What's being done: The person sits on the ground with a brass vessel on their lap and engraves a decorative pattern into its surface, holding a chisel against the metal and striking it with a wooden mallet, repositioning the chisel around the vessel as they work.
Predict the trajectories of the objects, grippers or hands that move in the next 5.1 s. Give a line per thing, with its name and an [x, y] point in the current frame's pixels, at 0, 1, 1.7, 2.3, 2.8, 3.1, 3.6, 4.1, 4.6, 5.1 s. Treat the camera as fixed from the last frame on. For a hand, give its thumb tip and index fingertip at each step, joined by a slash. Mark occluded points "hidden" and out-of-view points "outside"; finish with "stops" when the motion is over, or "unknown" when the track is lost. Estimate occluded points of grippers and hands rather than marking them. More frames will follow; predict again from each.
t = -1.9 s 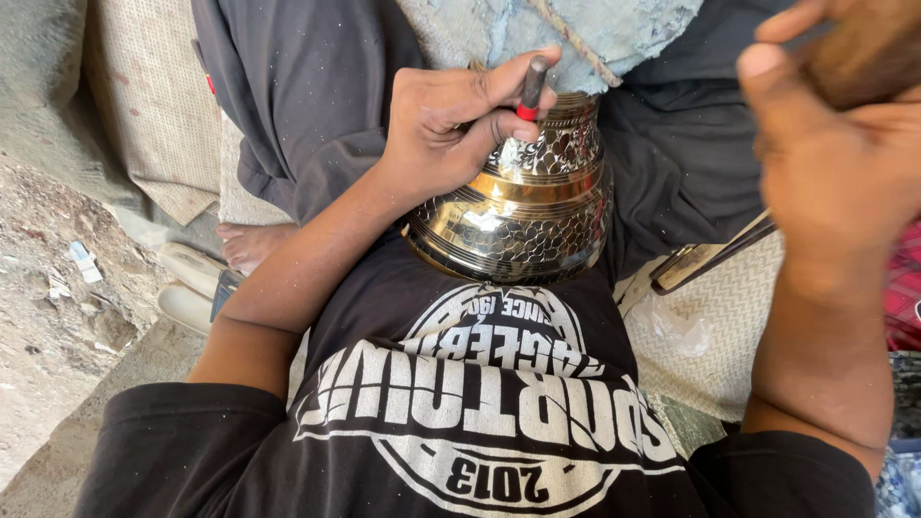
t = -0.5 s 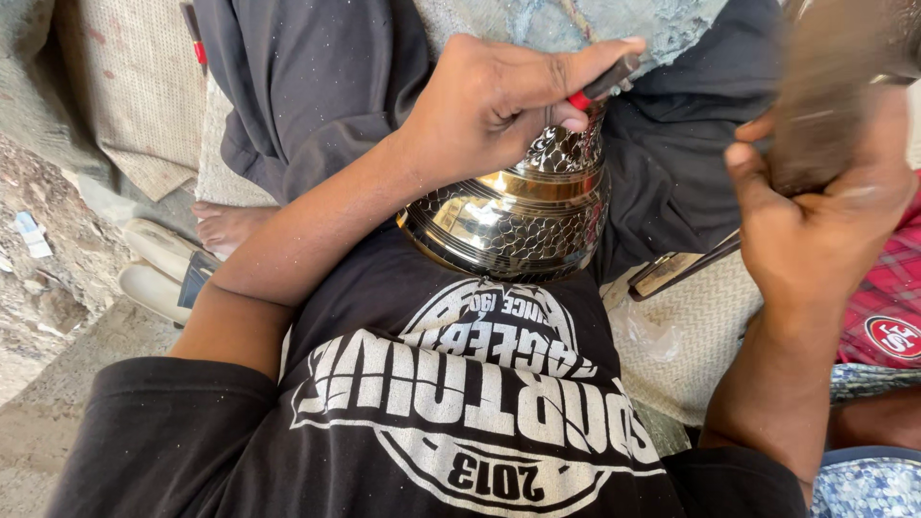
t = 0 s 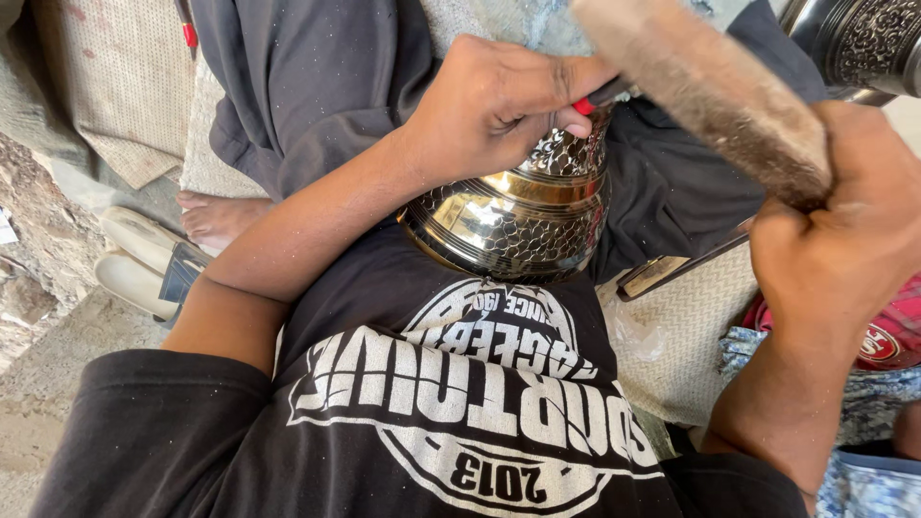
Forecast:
small steel chisel with red band: [587, 104] [570, 114] [553, 121] [547, 120] [538, 125] [532, 124] [530, 124] [553, 140] [573, 160] [569, 162]
wooden mallet stick: [719, 98] [851, 114] [779, 132] [800, 139] [755, 129] [691, 121] [752, 130] [722, 132] [781, 149] [723, 149]
left hand: [567, 106]/[633, 60] [556, 124]/[584, 102] [549, 134]/[574, 90] [538, 125]/[579, 87] [543, 139]/[564, 89] [538, 138]/[557, 93] [534, 134]/[554, 94] [550, 163]/[572, 97] [555, 174]/[598, 134] [540, 162]/[591, 130]
right hand: [787, 183]/[815, 134] [765, 167]/[813, 127] [768, 197]/[791, 143] [747, 177]/[804, 118] [792, 212]/[769, 144] [753, 183]/[773, 135] [749, 187]/[774, 126] [775, 218]/[775, 170] [756, 203]/[765, 173] [757, 218]/[753, 171]

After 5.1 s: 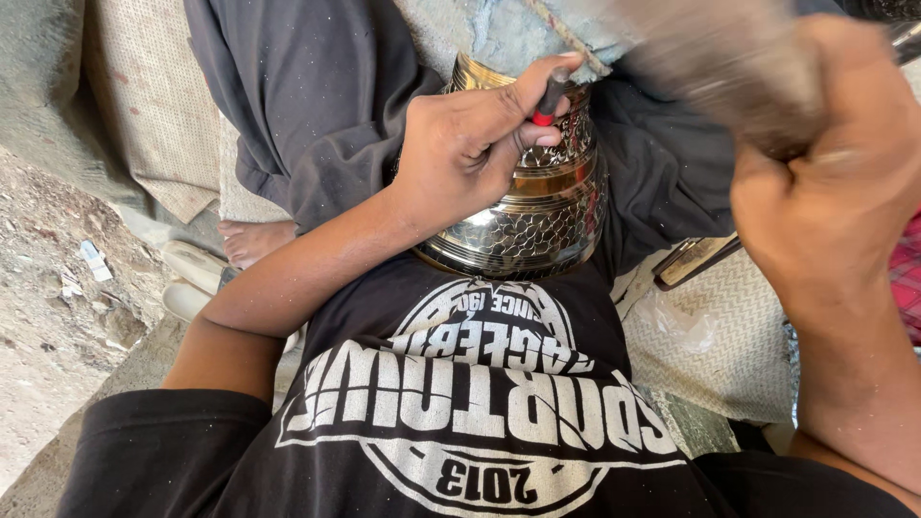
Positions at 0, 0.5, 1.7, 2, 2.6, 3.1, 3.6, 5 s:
small steel chisel with red band: [545, 112] [539, 115] [538, 97] [536, 84] [540, 90] [538, 85] [531, 92] [512, 41]
wooden mallet stick: [727, 69] [633, 66] [758, 48] [732, 47] [666, 44] [703, 54] [636, 51] [765, 51]
left hand: [518, 120]/[558, 68] [525, 122]/[538, 103] [534, 113]/[562, 50] [545, 101]/[561, 19] [528, 89]/[563, 42] [522, 93]/[549, 58] [516, 98]/[504, 107] [546, 67]/outside
right hand: [784, 147]/[764, 86] [771, 123]/[744, 47] [782, 113]/[769, 35] [827, 151]/[812, 60] [833, 145]/[827, 58] [795, 147]/[800, 59] [800, 165]/[790, 74] [840, 160]/[873, 61]

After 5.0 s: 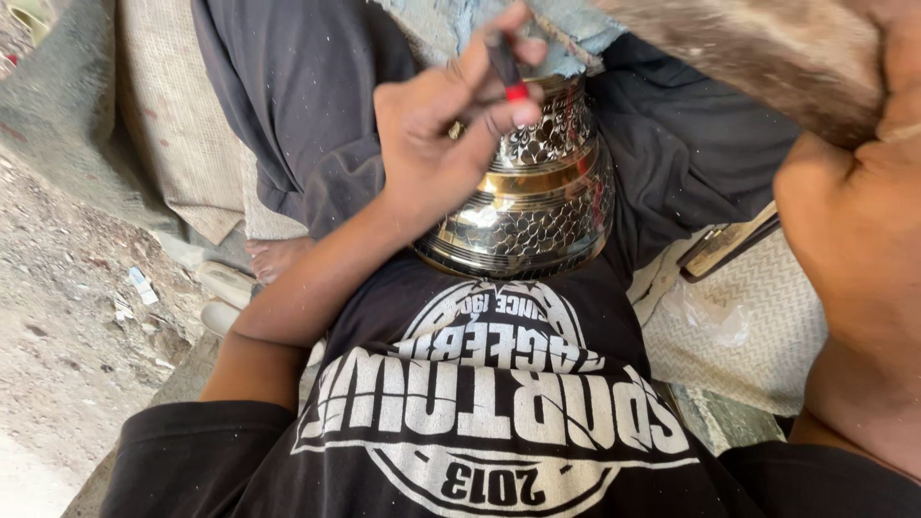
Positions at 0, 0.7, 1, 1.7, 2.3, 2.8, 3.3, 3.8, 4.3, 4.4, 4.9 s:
small steel chisel with red band: [512, 82] [542, 110] [541, 109] [535, 104] [528, 115] [448, 104] hidden hidden hidden hidden hidden
wooden mallet stick: [763, 60] [705, 55] [655, 58] [696, 61] [639, 70] [667, 89] [636, 159] [634, 155] [624, 179] [623, 170] [653, 140]
engraved brass vessel with gold band: [515, 187] [515, 187] [515, 187] [515, 187] [515, 187] [515, 187] [497, 187] [496, 174] [496, 172] [491, 166] [499, 161]
left hand: [546, 99]/[535, 4] [542, 117]/[559, 64] [534, 110]/[553, 60] [532, 116]/[532, 62] [533, 122]/[526, 109] [466, 129]/[454, 63] [469, 68]/[480, 41] [461, 111]/[483, 103] [570, 100]/[586, 94] [544, 100]/[561, 93] [360, 71]/[371, 43]
right hand: [850, 159]/[869, 65] [851, 140]/[841, 55] [838, 136]/[816, 56] [813, 148]/[777, 60] [768, 142]/[752, 89] [701, 181]/[720, 157] [587, 251]/[604, 252] [589, 242]/[591, 205] [581, 274]/[592, 254] [585, 263]/[593, 248] [623, 214]/[608, 207]

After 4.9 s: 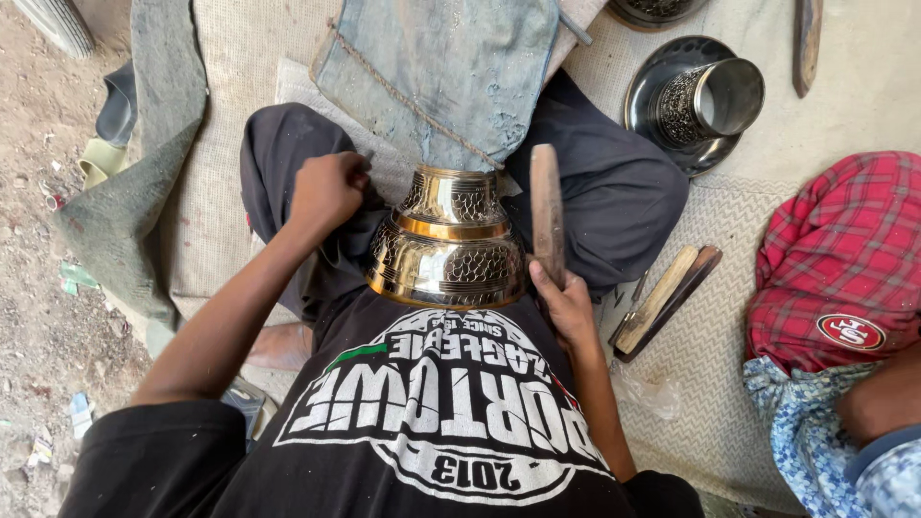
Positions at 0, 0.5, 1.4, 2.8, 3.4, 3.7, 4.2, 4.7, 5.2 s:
small steel chisel with red band: hidden [485, 150] [492, 149] [472, 147] [457, 144] [456, 140] [445, 138] [438, 135] [434, 135]
wooden mallet stick: [547, 220] [620, 182] [570, 131] [541, 132] [547, 102] [520, 122] [533, 79] [512, 108] [515, 119]
left hand: [362, 172]/[370, 159] [486, 168]/[497, 110] [480, 165]/[501, 132] [460, 161]/[469, 151] [455, 157]/[456, 143] [449, 156]/[452, 146] [439, 151]/[441, 144] [433, 147]/[442, 129] [435, 143]/[439, 134]
right hand: [535, 266]/[528, 269] [574, 225]/[589, 210] [596, 179]/[600, 149] [588, 167]/[587, 123] [579, 167]/[570, 123] [570, 159]/[566, 111] [557, 144]/[558, 97] [562, 155]/[549, 107] [571, 165]/[563, 116]

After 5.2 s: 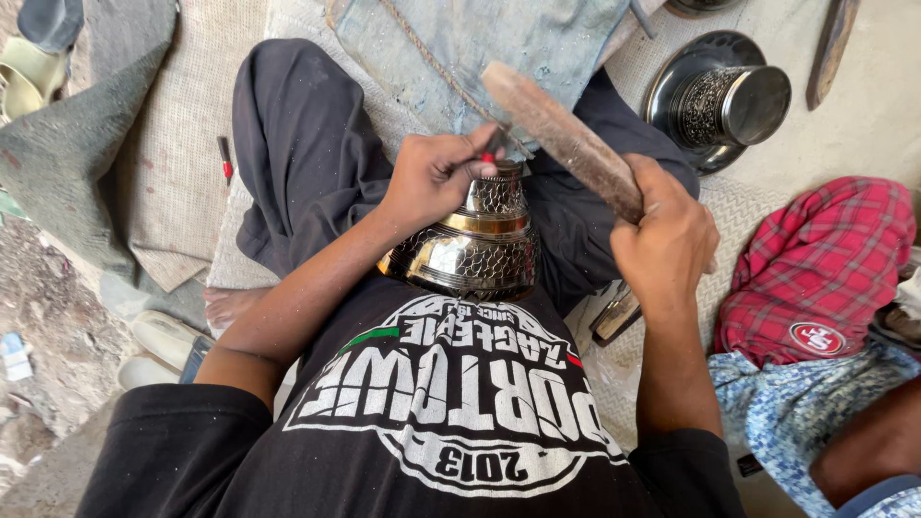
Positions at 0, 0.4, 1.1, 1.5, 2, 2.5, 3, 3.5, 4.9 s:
small steel chisel with red band: [489, 155] [535, 171] [537, 169] [534, 167] [533, 166] [536, 163] [533, 159] [530, 154] [533, 145]
wooden mallet stick: [578, 151] [611, 169] [619, 145] [609, 151] [601, 134] [644, 135] [641, 138] [618, 128] [591, 120]
left hand: [488, 163]/[495, 156] [530, 184]/[551, 138] [535, 180]/[549, 141] [532, 177]/[546, 137] [531, 174]/[544, 138] [535, 172]/[550, 137] [534, 168]/[547, 130] [524, 164]/[542, 127] [530, 154]/[548, 115]
right hand: [629, 207]/[634, 160] [622, 222]/[640, 193] [643, 188]/[659, 155] [643, 187]/[649, 156] [638, 193]/[631, 165] [659, 189]/[663, 160] [673, 184]/[681, 136] [647, 164]/[652, 146] [623, 151]/[632, 122]

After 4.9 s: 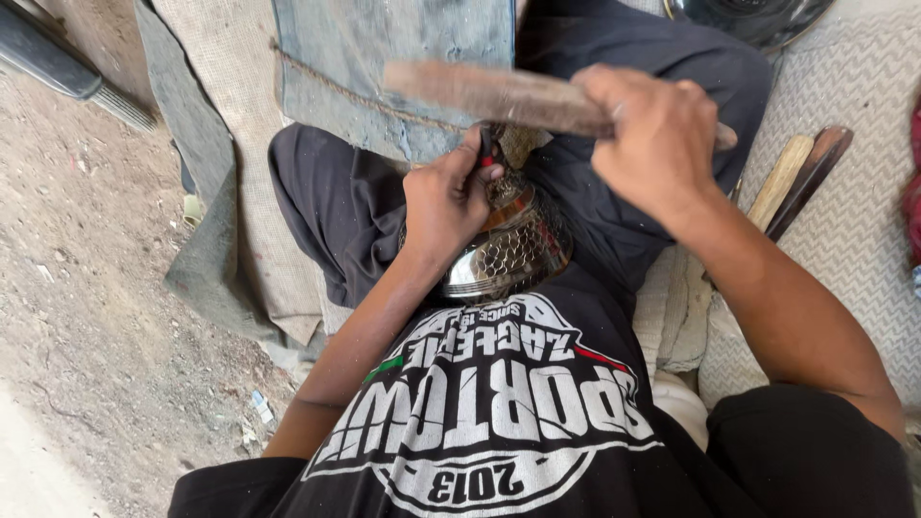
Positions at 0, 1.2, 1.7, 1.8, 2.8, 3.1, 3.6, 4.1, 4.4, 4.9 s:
small steel chisel with red band: [486, 157] [478, 153] [476, 154] [475, 153] [471, 149] [469, 149] [454, 149] [441, 152] stops
wooden mallet stick: [535, 102] [574, 59] [531, 75] [540, 70] [533, 98] [557, 63] [598, 47] [522, 79] [527, 29] [484, 72]
left hand: [491, 165]/[483, 122] [469, 167]/[474, 114] [472, 164]/[474, 123] [473, 162]/[477, 132] [471, 159]/[466, 111] [467, 158]/[467, 115] [459, 155]/[455, 135] [453, 161]/[432, 107] [458, 162]/[437, 108] [456, 160]/[442, 121]
right hand: [594, 115]/[582, 82] [598, 116]/[580, 82] [589, 122]/[581, 89] [586, 127]/[585, 96] [608, 114]/[585, 88] [609, 123]/[589, 92] [580, 97]/[582, 49] [621, 102]/[585, 74] [580, 76]/[562, 7] [571, 113]/[557, 82]

